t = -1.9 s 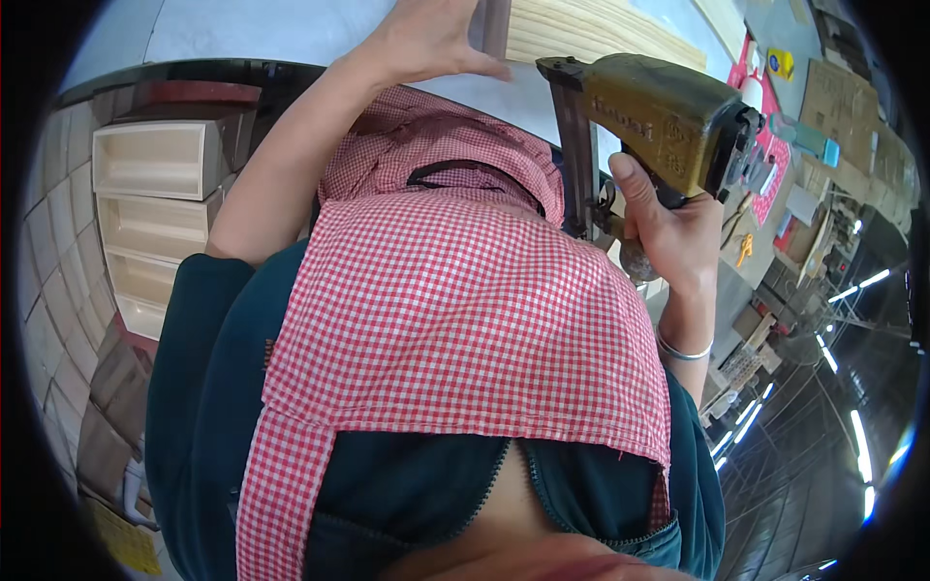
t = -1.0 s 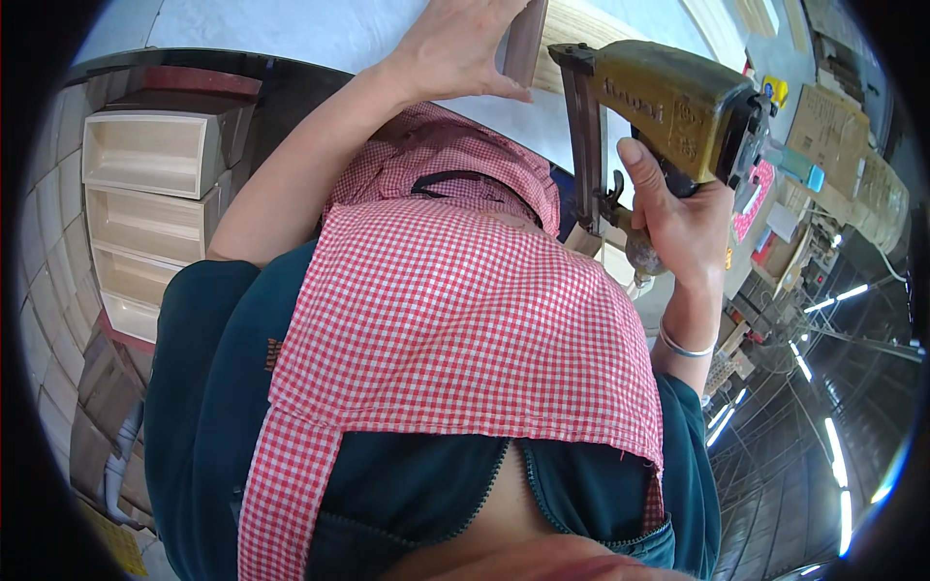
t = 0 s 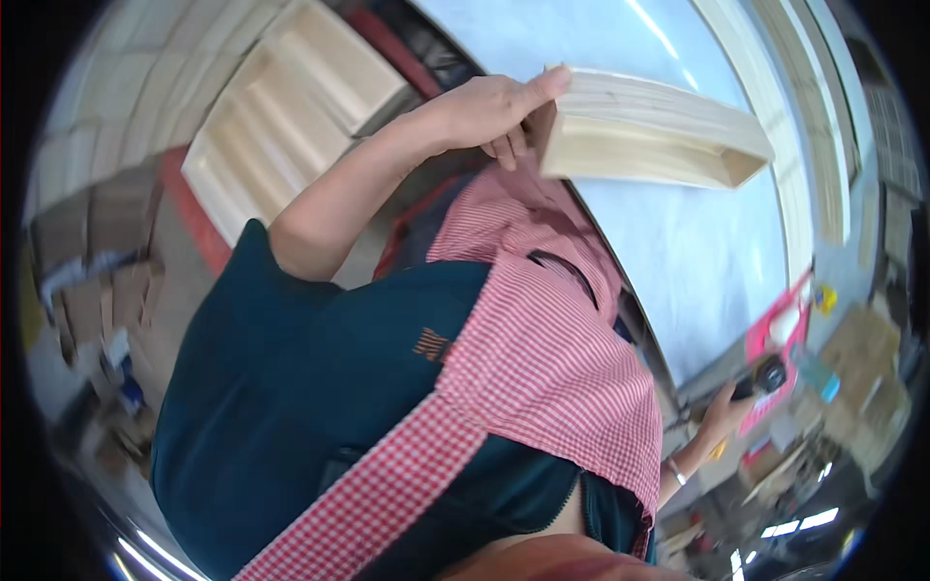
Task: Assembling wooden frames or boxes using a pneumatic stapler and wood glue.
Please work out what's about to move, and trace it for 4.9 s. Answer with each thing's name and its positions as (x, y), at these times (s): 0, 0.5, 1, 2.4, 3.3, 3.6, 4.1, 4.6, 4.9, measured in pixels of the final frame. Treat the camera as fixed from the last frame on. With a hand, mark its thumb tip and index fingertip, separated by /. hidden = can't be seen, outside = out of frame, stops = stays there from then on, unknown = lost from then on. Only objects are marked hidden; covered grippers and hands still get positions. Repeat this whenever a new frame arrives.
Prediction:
pneumatic stapler: (759, 381) (732, 371) hidden (727, 389) stops
wooden box with base: (654, 131) (623, 104) (326, 98) hidden (329, 69) stops
folding wooden frame strip: (777, 145) (777, 145) (777, 145) (770, 148) (711, 228) (709, 222) (712, 225) (718, 230) (731, 241)
left hand: (579, 98)/(534, 82) (555, 109)/(536, 103) (316, 106)/(310, 103) outside (675, 112)/(661, 98) (672, 98)/(642, 103) (657, 154)/(656, 115) (629, 193)/(654, 109) (635, 189)/(662, 109)
right hand: (733, 387)/(747, 386) (726, 370)/(735, 380) (762, 349)/(771, 351) (768, 262)/(776, 258) (675, 237)/(694, 237) (657, 211)/(675, 226) (660, 207)/(677, 221) (626, 191)/(627, 173) (637, 196)/(636, 176)

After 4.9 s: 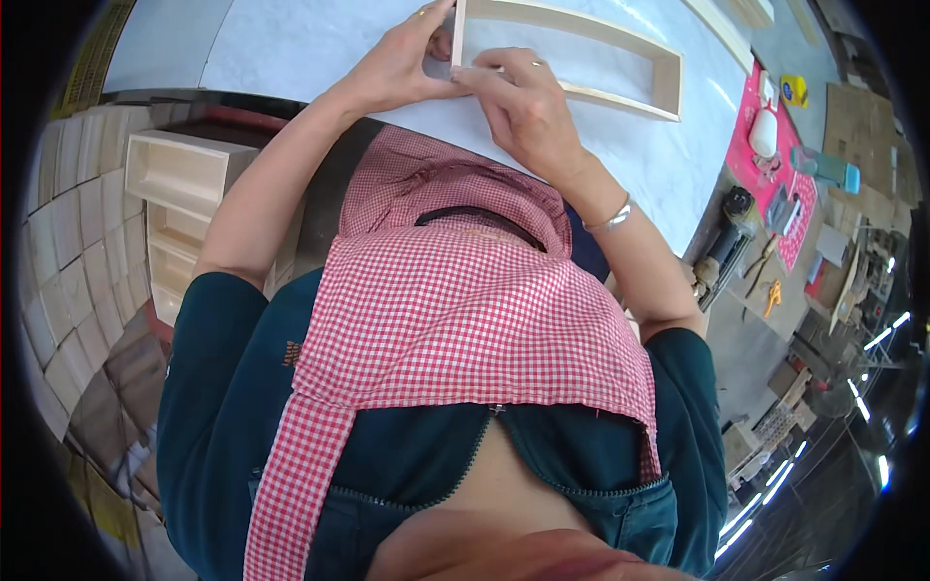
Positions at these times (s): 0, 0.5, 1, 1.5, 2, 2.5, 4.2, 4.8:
pneumatic stapler: (731, 225) (738, 215) (734, 202) (885, 209) hidden hidden hidden (850, 144)
folding wooden frame strip: (570, 58) (590, 54) (583, 48) outside outside outside outside outside
left hand: (478, 86)/outside (518, 86)/(489, 49) (513, 97)/(481, 36) unknown
right hand: (483, 91)/(461, 75) (717, 228)/(734, 242) (691, 208)/(699, 210) (843, 228)/(890, 206) unknown

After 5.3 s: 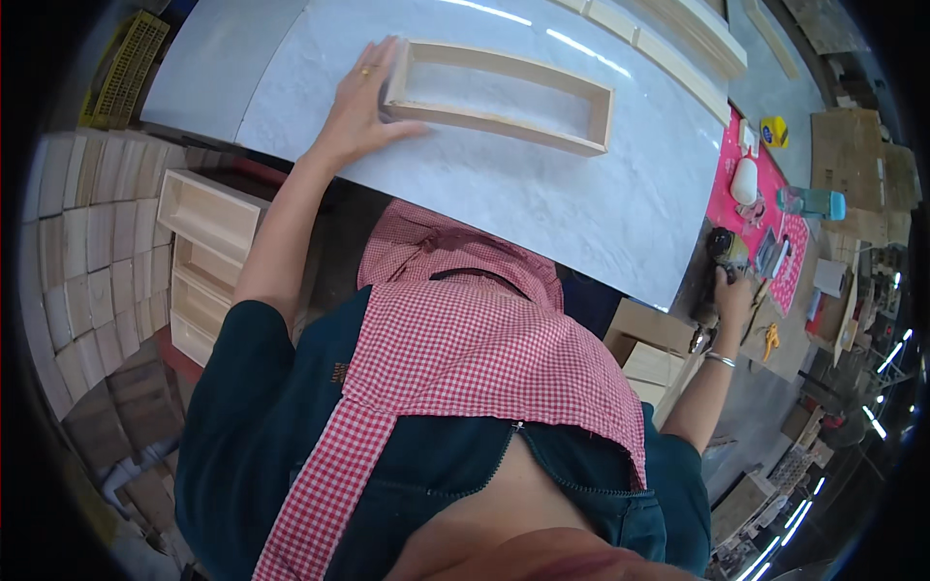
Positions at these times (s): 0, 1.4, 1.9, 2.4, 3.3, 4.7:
white glue bottle with red nozzle: (745, 180) (502, 115) (476, 103) (488, 60) (649, 135) (470, 126)
left hand: (415, 115)/(405, 46) (507, 183)/(502, 136) (507, 186)/(505, 136) (504, 190)/(501, 134) (494, 186)/(495, 130) (493, 189)/(495, 163)
right hand: (725, 270)/(737, 270) (524, 106)/(548, 86) (486, 101)/(521, 72) (493, 62)/(535, 36) (649, 132)/(684, 130) (481, 123)/(523, 93)

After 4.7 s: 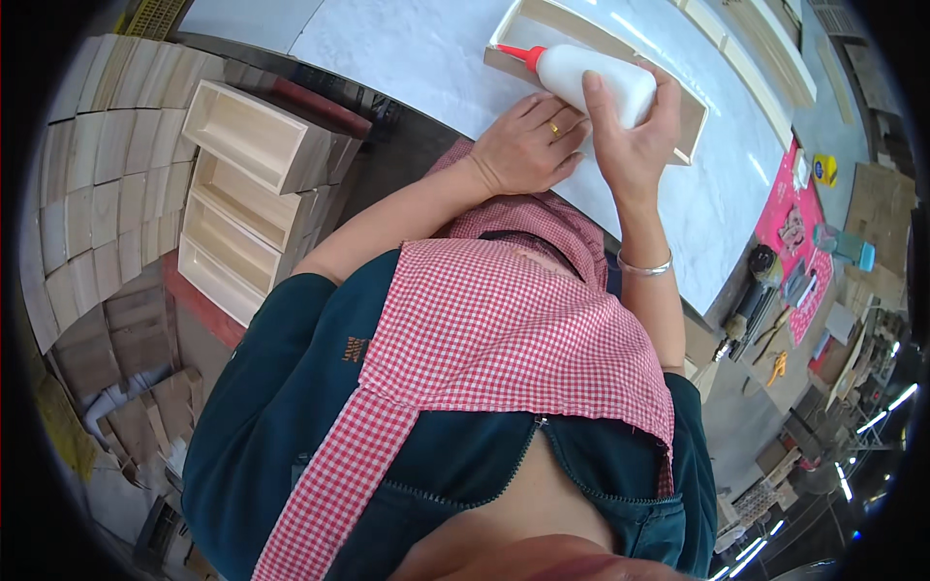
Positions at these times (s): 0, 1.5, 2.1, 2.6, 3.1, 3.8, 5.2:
white glue bottle with red nozzle: (591, 81) (698, 77) (776, 158) (801, 223) hidden hidden (792, 222)
left hand: (575, 153)/(583, 128) (574, 153)/(586, 126) (566, 150)/(583, 124) (538, 155)/(566, 134) (439, 111)/(469, 101) (450, 139)/(477, 115) (470, 90)/(471, 62)
right hand: (594, 82)/(639, 66) (697, 77)/(724, 85) (776, 163)/(782, 172) (784, 206)/(790, 225) (659, 394)/(650, 401) (634, 366)/(619, 388) (757, 435)/(759, 451)

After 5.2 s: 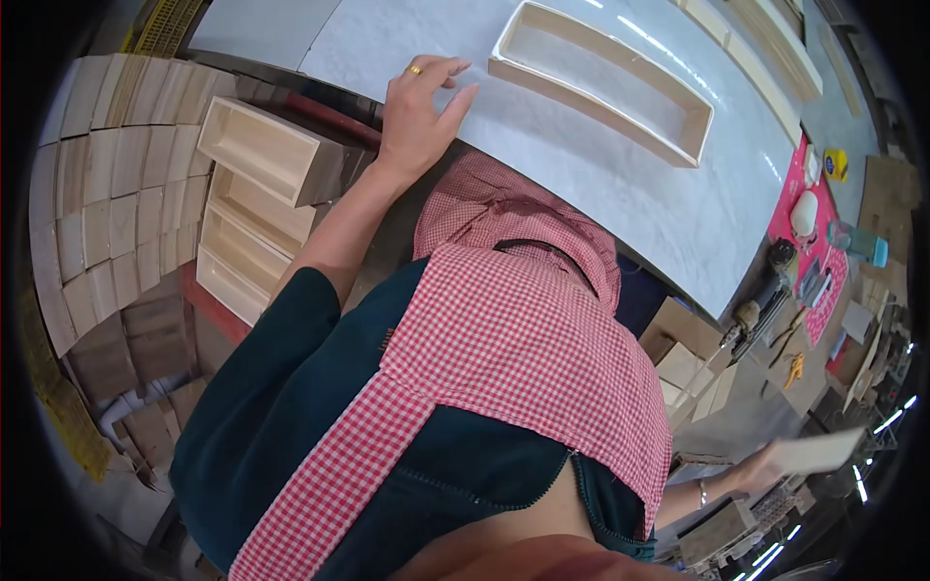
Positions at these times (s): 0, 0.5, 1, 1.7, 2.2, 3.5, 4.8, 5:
folding wooden frame strip: (603, 83) (603, 83) (603, 83) (603, 83) (591, 121) (580, 117) (594, 116) (593, 118)
thin wooden panel: (818, 452) (607, 93) (597, 79) (609, 87) (615, 90) (618, 86) (642, 98) (638, 97)
left hand: (472, 94)/(471, 67) (493, 74)/(484, 53) (496, 68)/(485, 50) (486, 70)/(479, 55) (485, 68)/(476, 54) (645, 154)/(658, 121) (651, 156)/(658, 118) (653, 157)/(659, 119)
right hand: (773, 438)/(776, 454) (701, 178)/(708, 91) (687, 141)/(684, 79) (725, 162)/(737, 138) (692, 179)/(693, 179) (702, 128)/(704, 125) (690, 181)/(687, 187) (688, 181)/(688, 184)

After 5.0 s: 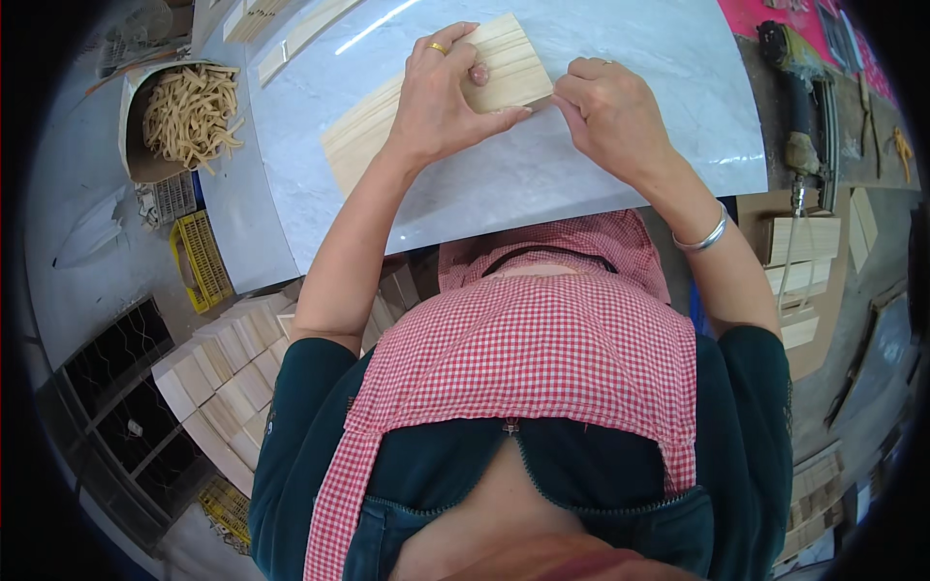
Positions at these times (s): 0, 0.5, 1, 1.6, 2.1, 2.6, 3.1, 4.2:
pneumatic stapler: (796, 80) (792, 74) (815, 62) (648, 72) (623, 36) (602, 23) outside (603, 58)
folding wooden frame strip: (443, 145) (452, 141) (466, 141) (473, 143) (484, 147) hidden hidden (521, 102)
thin wooden panel: (433, 102) (430, 109) (435, 113) (439, 119) (447, 117) (444, 116) (439, 117) (465, 91)
left hand: (517, 113)/(473, 87) (524, 104)/(491, 54) (539, 108)/(505, 78) (543, 111)/(525, 84) (539, 109)/(517, 79) (534, 93)/(505, 55) (532, 93)/(503, 52) (455, 142)/(433, 109)
right hand: (567, 93)/(571, 95) (792, 124)/(821, 121) (808, 105)/(820, 111) (641, 137)/(673, 145) (621, 106)/(653, 119) (603, 79)/(643, 99) (561, 22)/(619, 38) (598, 125)/(636, 124)

